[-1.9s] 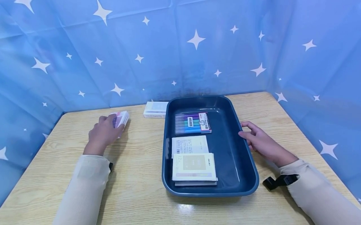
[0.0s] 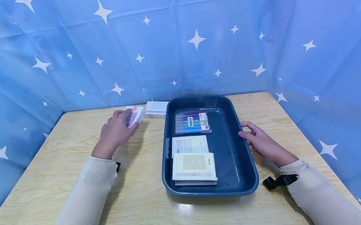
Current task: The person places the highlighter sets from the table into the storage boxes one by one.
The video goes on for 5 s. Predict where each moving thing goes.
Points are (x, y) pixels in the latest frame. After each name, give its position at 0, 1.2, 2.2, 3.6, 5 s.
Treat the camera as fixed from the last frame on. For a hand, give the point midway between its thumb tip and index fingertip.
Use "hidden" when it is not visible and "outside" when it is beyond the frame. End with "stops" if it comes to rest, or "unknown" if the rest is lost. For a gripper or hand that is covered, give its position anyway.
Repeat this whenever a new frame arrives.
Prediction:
white highlighter box with purple label: (133, 117) (137, 117) (143, 117) (155, 122) (163, 124)
left hand: (138, 116) (143, 115) (149, 117) (160, 122) (168, 126)

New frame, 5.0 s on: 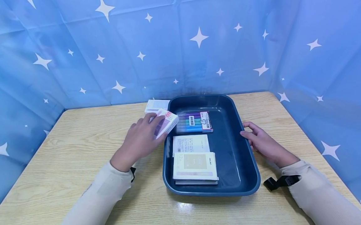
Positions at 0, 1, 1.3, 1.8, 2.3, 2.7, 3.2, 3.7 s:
white highlighter box with purple label: (164, 123) (172, 122) (175, 121) (177, 122) (180, 122) stops
left hand: (169, 125) (177, 125) (180, 125) (182, 126) (184, 126) (185, 127) stops

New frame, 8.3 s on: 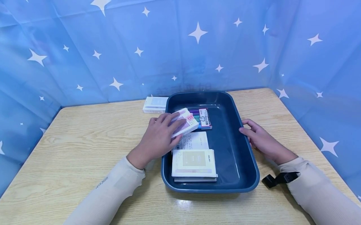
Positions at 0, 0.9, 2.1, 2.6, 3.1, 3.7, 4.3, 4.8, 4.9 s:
white highlighter box with purple label: (183, 123) (187, 127) (189, 134) (190, 136) (190, 139) stops
left hand: (189, 128) (193, 133) (196, 141) (196, 142) (196, 144) (195, 145) stops

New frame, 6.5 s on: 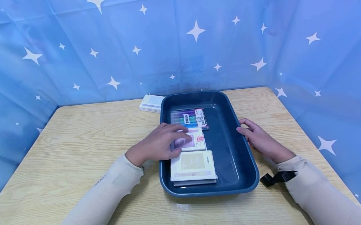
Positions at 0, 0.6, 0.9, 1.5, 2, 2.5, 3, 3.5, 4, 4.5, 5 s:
left hand: (191, 145) (192, 144) (192, 142) (189, 135) (186, 126) (182, 119) (171, 108) (161, 107) (162, 107) stops

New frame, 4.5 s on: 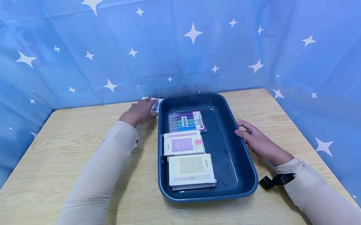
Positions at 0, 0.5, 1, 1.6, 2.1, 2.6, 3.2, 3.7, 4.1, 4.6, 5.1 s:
white highlighter box with pale blue label: (153, 105) (152, 105) (150, 108) (149, 116) (146, 119) stops
left hand: (161, 107) (161, 108) (159, 112) (154, 120) (151, 124) stops

